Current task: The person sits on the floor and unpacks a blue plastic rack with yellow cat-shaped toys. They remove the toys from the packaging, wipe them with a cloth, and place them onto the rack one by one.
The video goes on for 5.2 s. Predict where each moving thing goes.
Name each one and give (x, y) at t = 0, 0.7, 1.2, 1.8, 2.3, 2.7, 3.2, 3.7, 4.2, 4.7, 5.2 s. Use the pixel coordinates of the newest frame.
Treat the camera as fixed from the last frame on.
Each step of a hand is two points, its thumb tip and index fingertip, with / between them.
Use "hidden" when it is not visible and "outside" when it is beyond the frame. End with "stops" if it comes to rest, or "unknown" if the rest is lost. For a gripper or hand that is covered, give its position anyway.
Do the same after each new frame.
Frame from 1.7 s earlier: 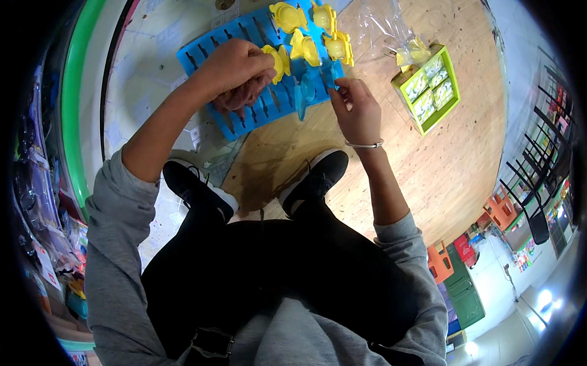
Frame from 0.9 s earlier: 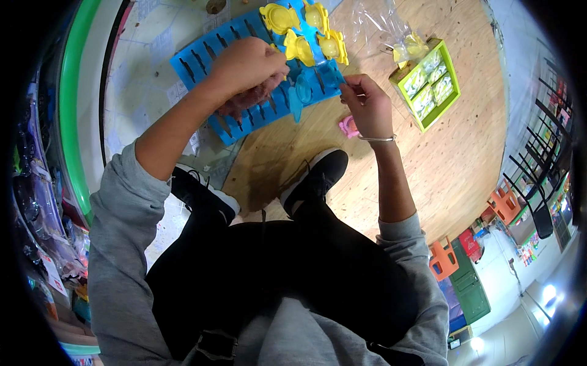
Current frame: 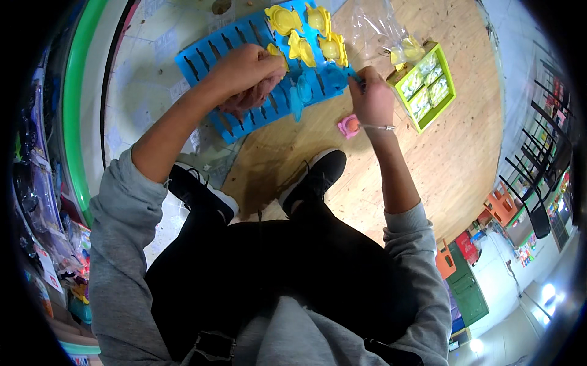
pinkish-brown cloth: (249, 97) (239, 99) (240, 94) (250, 94) (229, 89) (248, 72) (234, 72) (192, 99) (233, 122) (322, 80) (206, 77)
pink cat-shaped toy: (349, 126) (349, 126) (349, 126) (349, 126) (349, 126) (349, 126) (349, 126) (349, 126) (359, 133) (352, 148) (329, 196)
yellow cat-shaped toy: (276, 55) (271, 61) (275, 60) (284, 59) (287, 65) (297, 60) (291, 60) (266, 66) stops
left hand: (289, 64)/(271, 79) (273, 67)/(256, 83) (274, 59)/(262, 71) (288, 62)/(282, 71) (243, 45)/(241, 45) (298, 16)/(286, 15) (257, 27)/(252, 35) (142, 72)/(189, 54) (200, 116)/(235, 81) (333, 160)/(357, 148) (199, 71)/(203, 62)
right hand: (348, 82)/(356, 81) (364, 93)/(371, 86) (359, 111)/(359, 107) (295, 86)/(307, 75) (294, 80)/(305, 81) (301, 75)/(315, 79) (292, 76)/(307, 76) (374, 128)/(381, 128) (362, 118)/(371, 115) (348, 158)/(342, 132) (357, 162)/(349, 152)

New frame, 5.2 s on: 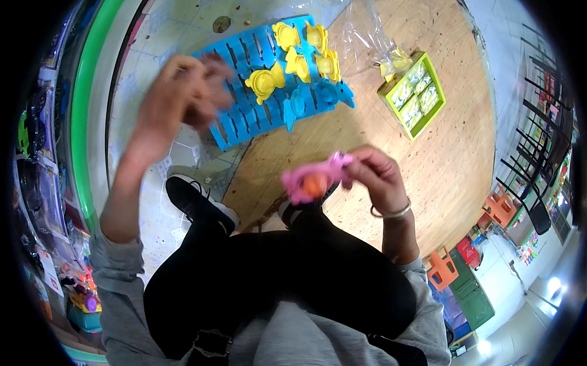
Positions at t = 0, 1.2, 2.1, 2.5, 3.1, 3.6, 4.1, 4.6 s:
pinkish-brown cloth: (209, 91) (184, 118) (187, 120) (191, 122) (187, 123) (192, 119) (179, 101) (194, 121)
blue slotted plastic rack: (257, 81) (257, 81) (257, 81) (257, 81) (257, 81) (257, 81) (248, 81) (273, 101)
pink cat-shaped toy: (316, 179) (314, 90) (340, 98) (334, 92) (315, 93) (323, 95) (334, 76) (334, 76)
left hand: (203, 86)/(206, 78) (197, 90)/(188, 92) (195, 94)/(189, 101) (201, 97)/(192, 102) (198, 99)/(189, 103) (204, 97)/(193, 102) (188, 66)/(184, 46) (211, 94)/(205, 82)
right hand: (350, 168)/(342, 159) (333, 93)/(339, 93) (364, 108)/(363, 106) (348, 98)/(351, 99) (318, 106)/(326, 108) (320, 94)/(329, 96) (323, 124)/(319, 125) (338, 99)/(347, 88)

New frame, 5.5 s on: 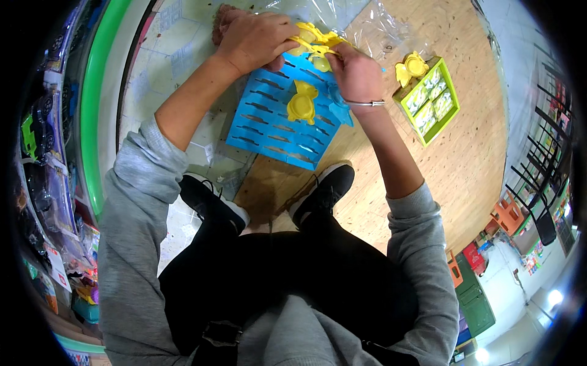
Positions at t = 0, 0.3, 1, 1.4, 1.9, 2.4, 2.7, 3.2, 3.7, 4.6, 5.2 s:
pinkish-brown cloth: (234, 26) (232, 25) (230, 26) (233, 23) (231, 24) (239, 79) (233, 112) (290, 88) (280, 184) (285, 92) (277, 120)
yellow cat-shaped toy: (299, 44) (295, 42) (300, 39) (297, 43) (296, 53) (289, 60) stops
yellow cat-shaped toy: (322, 59) (321, 57) (323, 56) (326, 59) (324, 62) (320, 72) stops
yellow cat-shaped toy: (412, 69) (412, 69) (412, 69) (412, 69) (412, 69) (412, 69) (406, 66) (388, 97) (319, 131) (339, 120) (354, 105)
left hand: (295, 43)/(292, 32) (291, 40)/(289, 27) (297, 36)/(290, 25) (288, 44)/(281, 30) (279, 52)/(277, 31) (249, 61)/(247, 48) (240, 84)/(238, 85) (257, 84)/(309, 59) (310, 101)/(326, 100) (302, 60)/(317, 27) (309, 134)/(310, 96)
right hand: (328, 55)/(333, 52) (333, 57)/(338, 55) (337, 49)/(344, 42) (343, 60)/(348, 55) (335, 67)/(340, 56) (413, 80)/(416, 77) (405, 68)/(423, 53) (384, 100)/(400, 83) (347, 149)/(357, 91) (384, 112)/(371, 93) (402, 110)/(387, 93)

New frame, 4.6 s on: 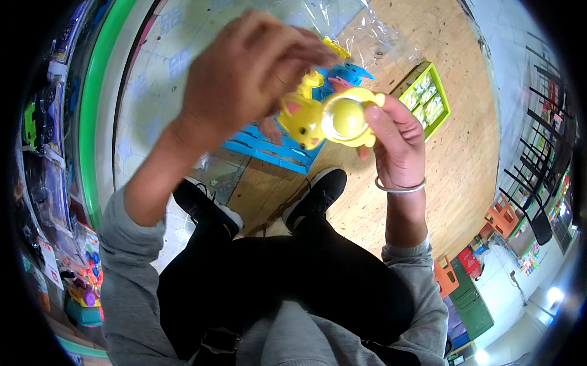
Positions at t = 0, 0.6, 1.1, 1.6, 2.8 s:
pinkish-brown cloth: (280, 91) (271, 119) (287, 110) (315, 92) (249, 78)
yellow cat-shaped toy: (330, 119) (345, 105) (332, 142) (326, 149) (321, 120)
left hand: (296, 62)/(310, 31) (302, 131)/(303, 97) (313, 131)/(320, 99) (319, 118)/(330, 71) (264, 15)/(283, 35)
right hand: (374, 112)/(361, 94) (391, 109)/(377, 94) (360, 144)/(347, 110) (343, 151)/(327, 112) (345, 141)/(333, 99)

